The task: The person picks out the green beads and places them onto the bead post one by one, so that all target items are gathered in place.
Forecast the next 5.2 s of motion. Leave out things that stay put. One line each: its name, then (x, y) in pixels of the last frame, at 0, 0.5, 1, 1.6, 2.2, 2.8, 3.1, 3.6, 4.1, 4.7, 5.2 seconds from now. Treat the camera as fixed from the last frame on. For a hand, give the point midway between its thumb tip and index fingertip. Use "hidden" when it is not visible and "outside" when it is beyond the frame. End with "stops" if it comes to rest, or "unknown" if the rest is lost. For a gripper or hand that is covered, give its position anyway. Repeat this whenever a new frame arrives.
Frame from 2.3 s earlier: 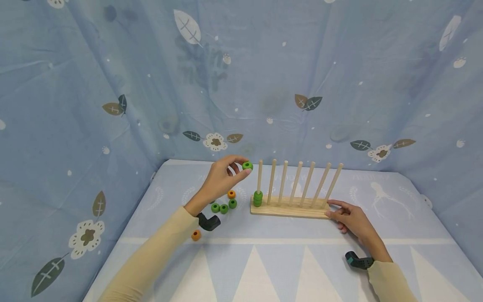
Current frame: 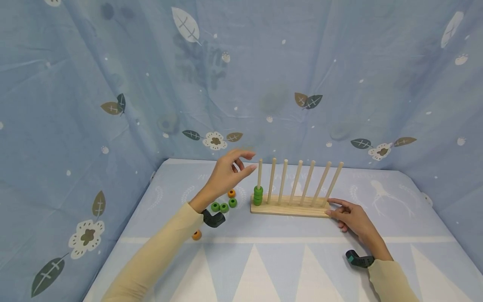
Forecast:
left hand: (253, 161) (245, 165) (236, 172) (227, 178) (220, 184) (216, 192) (215, 197) (213, 200) (214, 203) (213, 206) (214, 208)

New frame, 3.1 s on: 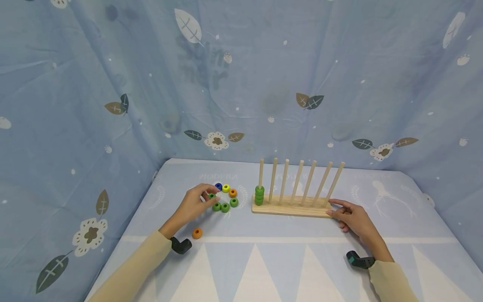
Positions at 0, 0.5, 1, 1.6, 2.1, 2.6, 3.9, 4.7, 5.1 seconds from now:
green wooden bead: (217, 206) (217, 206) (217, 206) (217, 206) (217, 207) (217, 209) (216, 200) (221, 194) (224, 191)
left hand: (216, 196) (215, 200) (215, 203) (215, 205) (216, 207) (216, 209) (216, 201) (221, 195) (223, 193)

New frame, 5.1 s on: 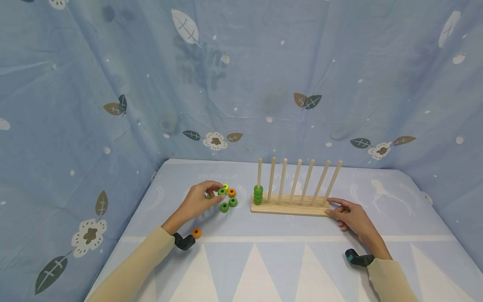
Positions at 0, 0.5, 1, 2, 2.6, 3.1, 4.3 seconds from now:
green wooden bead: (223, 191) (224, 189) (227, 186) (233, 179) (236, 176) (239, 173) (251, 159)
left hand: (222, 193) (224, 190) (227, 187) (232, 181) (235, 177) (239, 173) (251, 160)

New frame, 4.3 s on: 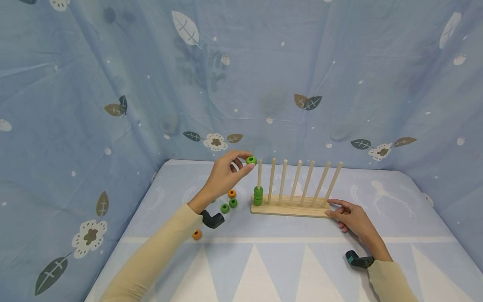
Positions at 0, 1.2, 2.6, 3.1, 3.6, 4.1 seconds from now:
green wooden bead: (251, 160) (260, 158) (259, 186) stops
left hand: (251, 161) (260, 160) (242, 171) (233, 179) (225, 184) (217, 186)

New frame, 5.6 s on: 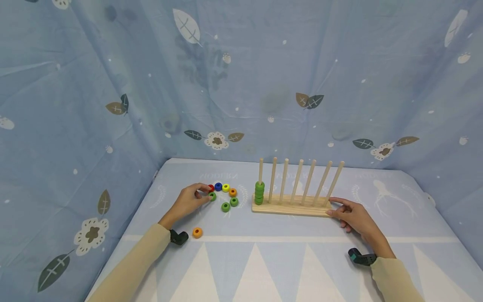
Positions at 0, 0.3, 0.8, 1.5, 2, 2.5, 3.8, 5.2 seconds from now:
green wooden bead: (213, 196) (213, 196) (212, 196) (211, 196) (211, 194) (213, 193) (221, 188) (227, 181)
left hand: (209, 195) (210, 196) (211, 197) (209, 197) (209, 195) (212, 194) (220, 189) (226, 182)

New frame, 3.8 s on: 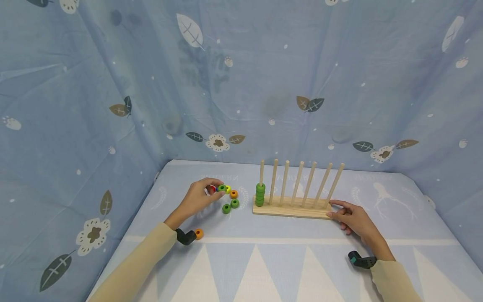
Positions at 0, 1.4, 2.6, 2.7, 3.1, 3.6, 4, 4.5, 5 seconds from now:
green wooden bead: (222, 189) (228, 182) (234, 176) (234, 175) (236, 174) (239, 171) (242, 168) (246, 165) (251, 161)
left hand: (221, 190) (227, 183) (233, 177) (234, 177) (235, 175) (239, 172) (242, 169) (246, 166) (250, 162)

